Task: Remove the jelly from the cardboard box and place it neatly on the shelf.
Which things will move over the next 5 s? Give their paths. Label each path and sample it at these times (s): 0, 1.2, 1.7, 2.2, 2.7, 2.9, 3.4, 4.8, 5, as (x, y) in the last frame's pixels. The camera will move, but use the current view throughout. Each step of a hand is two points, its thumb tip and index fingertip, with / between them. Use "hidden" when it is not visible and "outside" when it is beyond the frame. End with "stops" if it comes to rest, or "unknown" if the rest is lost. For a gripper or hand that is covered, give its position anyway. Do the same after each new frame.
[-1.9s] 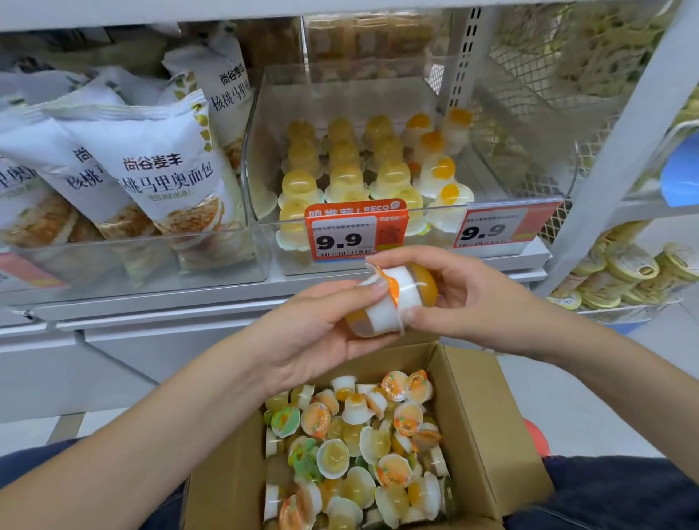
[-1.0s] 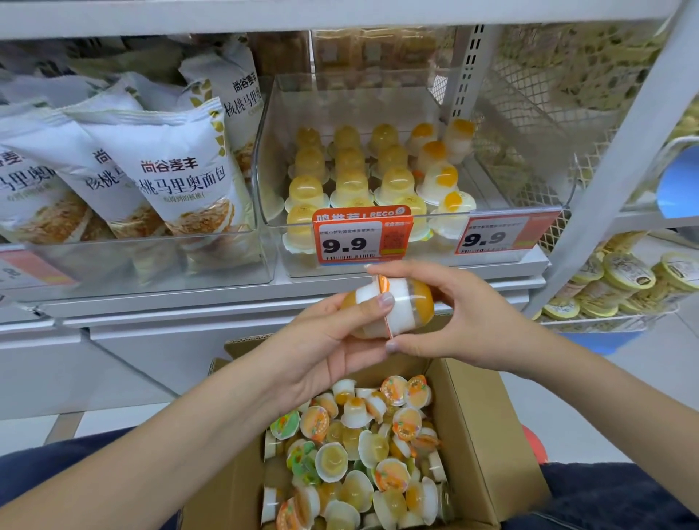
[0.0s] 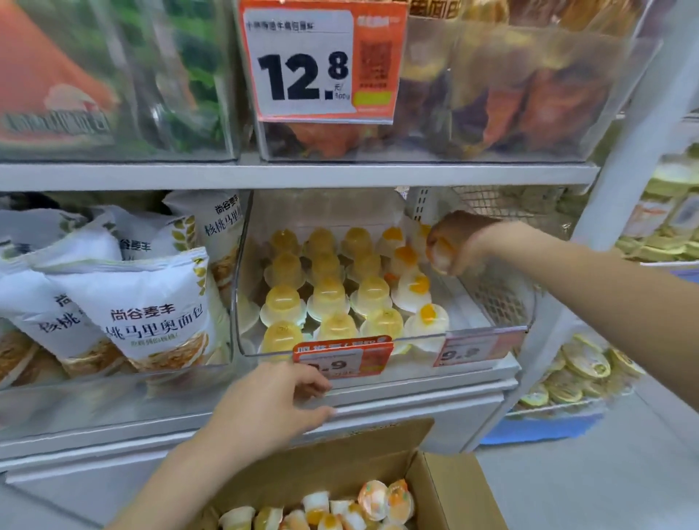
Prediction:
orange-and-white jelly cup: outside outside outside outside outside outside (309, 512) outside outside
orange-and-white jelly cup: outside outside outside outside outside outside (383, 521) (426, 513) (424, 497)
left hand: (345, 408)/(337, 380) (347, 410)/(340, 379) (313, 518)/(312, 495) outside outside/(279, 524) outside (312, 519)/(306, 460) outside/(431, 491) outside/(424, 470)
right hand: (445, 274)/(429, 248) (446, 270)/(438, 237) (450, 477)/(438, 445) outside/(378, 515) outside outside outside/(363, 482) outside/(361, 445) outside/(371, 440)

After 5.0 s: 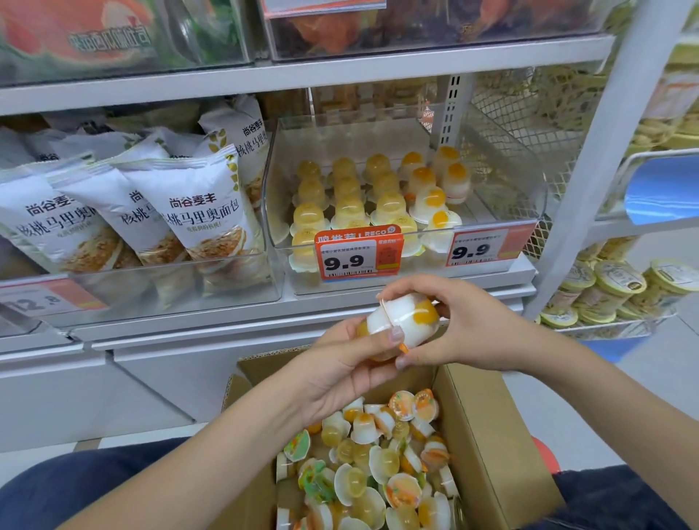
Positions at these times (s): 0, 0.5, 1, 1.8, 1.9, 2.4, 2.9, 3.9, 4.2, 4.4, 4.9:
orange-and-white jelly cup: (379, 331) (373, 329) (461, 167) hidden hidden hidden hidden hidden hidden hidden hidden
orange-and-white jelly cup: (414, 318) (408, 313) (490, 146) (462, 203) stops
orange-and-white jelly cup: (365, 428) (365, 428) (365, 428) (365, 428) (365, 428) (365, 428) (365, 428) (364, 424) (364, 423) (363, 420) (352, 366)
orange-and-white jelly cup: (426, 405) (426, 405) (426, 405) (426, 405) (426, 405) (426, 405) (426, 405) (416, 411) (416, 415) (422, 422) (395, 375)
left hand: (419, 340)/(424, 322) (405, 326)/(418, 323) (364, 288)/(361, 274) (374, 297)/(367, 276) (374, 296)/(367, 277) (370, 299)/(366, 278) (362, 360)/(363, 343) (372, 433)/(352, 421) (376, 429)/(353, 422) (373, 421)/(354, 424) (347, 351)/(364, 366)
right hand: (393, 364)/(379, 300) (393, 355)/(373, 292) (470, 187)/(465, 138) (461, 228)/(449, 197) (464, 225)/(450, 193) (481, 201)/(458, 171) (431, 334)/(418, 308) (430, 423)/(418, 387) (415, 430)/(414, 397) (419, 439)/(416, 403) (392, 407)/(378, 350)

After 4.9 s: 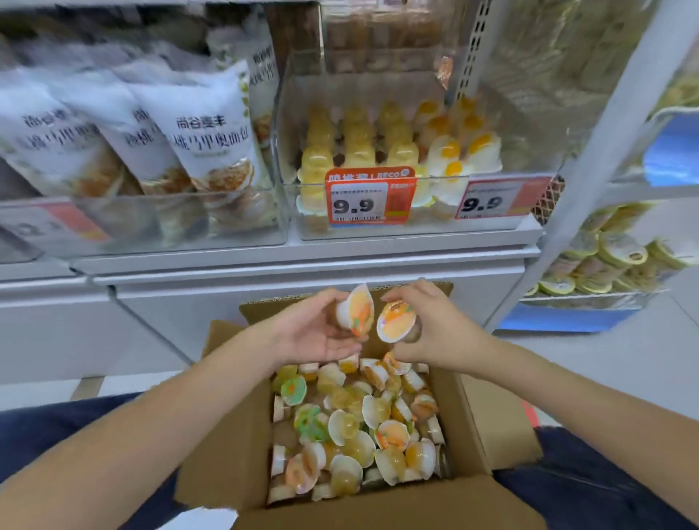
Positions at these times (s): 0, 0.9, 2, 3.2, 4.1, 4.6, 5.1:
orange-and-white jelly cup: (355, 310) (367, 270) hidden hidden hidden hidden hidden
orange-and-white jelly cup: (396, 321) (409, 262) (504, 145) (494, 175) (502, 169) stops
left hand: (350, 297)/(365, 313) (397, 264)/(408, 258) (354, 252)/(348, 242) (349, 247)/(349, 230) (345, 257)/(345, 236) (327, 372)/(329, 353) (347, 436)/(348, 405)
right hand: (391, 350)/(380, 298) (378, 297)/(372, 234) (501, 175)/(481, 141) (489, 195)/(474, 181) (506, 169)/(491, 136) (436, 367)/(430, 341) (383, 428)/(379, 395)

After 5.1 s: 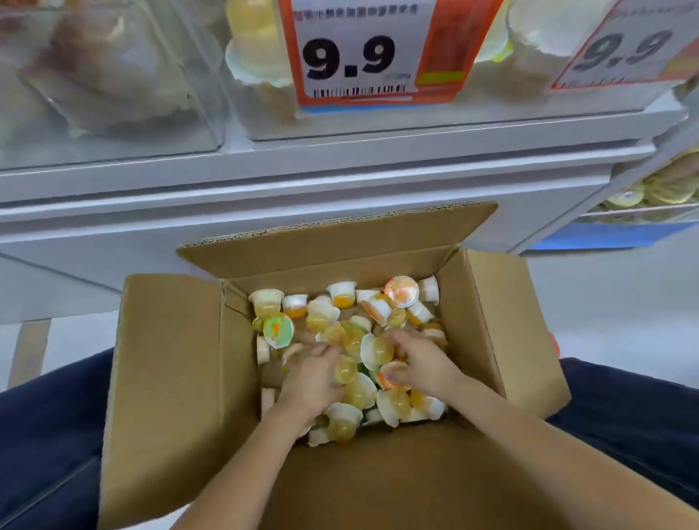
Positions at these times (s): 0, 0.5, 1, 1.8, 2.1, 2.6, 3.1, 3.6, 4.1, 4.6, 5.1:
yellow jelly cup with green lid: (342, 369) (338, 345) (394, 216) (432, 248) (470, 291) hidden hidden hidden hidden hidden hidden
yellow jelly cup with green lid: (377, 351) (395, 340) (512, 232) (538, 231) (578, 249) outside outside outside outside stops
yellow jelly cup with green lid: hidden hidden hidden hidden hidden hidden hidden hidden (350, 353) (350, 353) (351, 335)
left hand: (345, 385)/(344, 348) (346, 358)/(336, 330) (396, 162)/(412, 201) (504, 269)/(491, 180) unknown
right hand: (386, 374)/(380, 336) (388, 357)/(384, 324) (475, 271)/(476, 177) (439, 308)/(437, 129) (452, 336)/(431, 135) outside outside outside (548, 4)/outside (404, 391)/(388, 355) (387, 351)/(391, 318)

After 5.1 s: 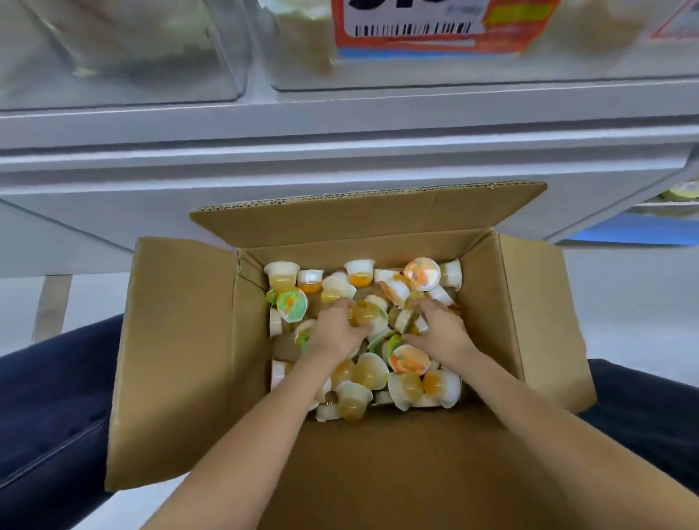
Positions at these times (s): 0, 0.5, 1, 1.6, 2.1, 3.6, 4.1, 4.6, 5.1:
yellow jelly cup with green lid: (367, 316) (375, 320) (372, 329) (373, 330) (381, 180) hidden hidden hidden hidden
yellow jelly cup with green lid: (406, 319) (403, 319) (402, 321) (422, 315) (476, 137) hidden outside outside outside
left hand: (374, 324)/(355, 301) (386, 329)/(363, 308) (383, 338)/(364, 316) (386, 323)/(371, 306) (441, 149)/(440, 143) (387, 17)/outside outside outside (312, 86)/(306, 26)
right hand: (402, 335)/(409, 301) (399, 334)/(408, 309) (398, 338)/(405, 310) (417, 302)/(420, 295) (449, 167)/(485, 109) unknown

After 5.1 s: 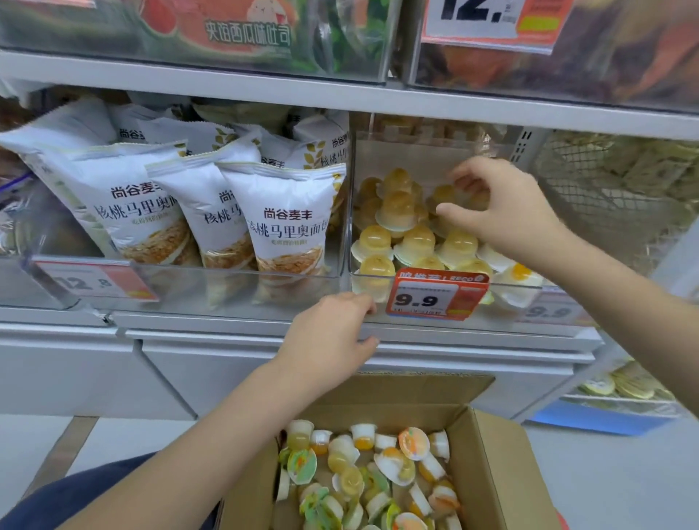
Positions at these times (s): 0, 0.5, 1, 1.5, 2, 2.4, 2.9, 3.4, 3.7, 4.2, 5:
yellow jelly cup with green lid: hidden hidden hidden (334, 500) (327, 486) (353, 448) (413, 363) (422, 356) (442, 346) hidden hidden
yellow jelly cup with green lid: hidden hidden hidden (381, 505) (375, 495) (401, 449) (451, 353) (470, 359) (490, 351) (420, 212) (402, 238)
left hand: (379, 331)/(376, 306) (333, 498)/(340, 483) (335, 516)/(338, 493) (345, 525)/(341, 481) (346, 497)/(331, 471) (359, 425)/(365, 441) (429, 335)/(441, 319) (456, 374)/(451, 335) (471, 373)/(451, 333) (387, 323)/(386, 294) (371, 330)/(381, 297)
right hand: (440, 208)/(447, 180) (441, 503)/(431, 479) (394, 515)/(393, 489) (369, 511)/(392, 491) (366, 511)/(377, 505) (402, 434)/(400, 446) (441, 376)/(436, 329) (441, 397)/(436, 317) (456, 378)/(457, 310) (399, 236)/(410, 192) (389, 260)/(398, 215)

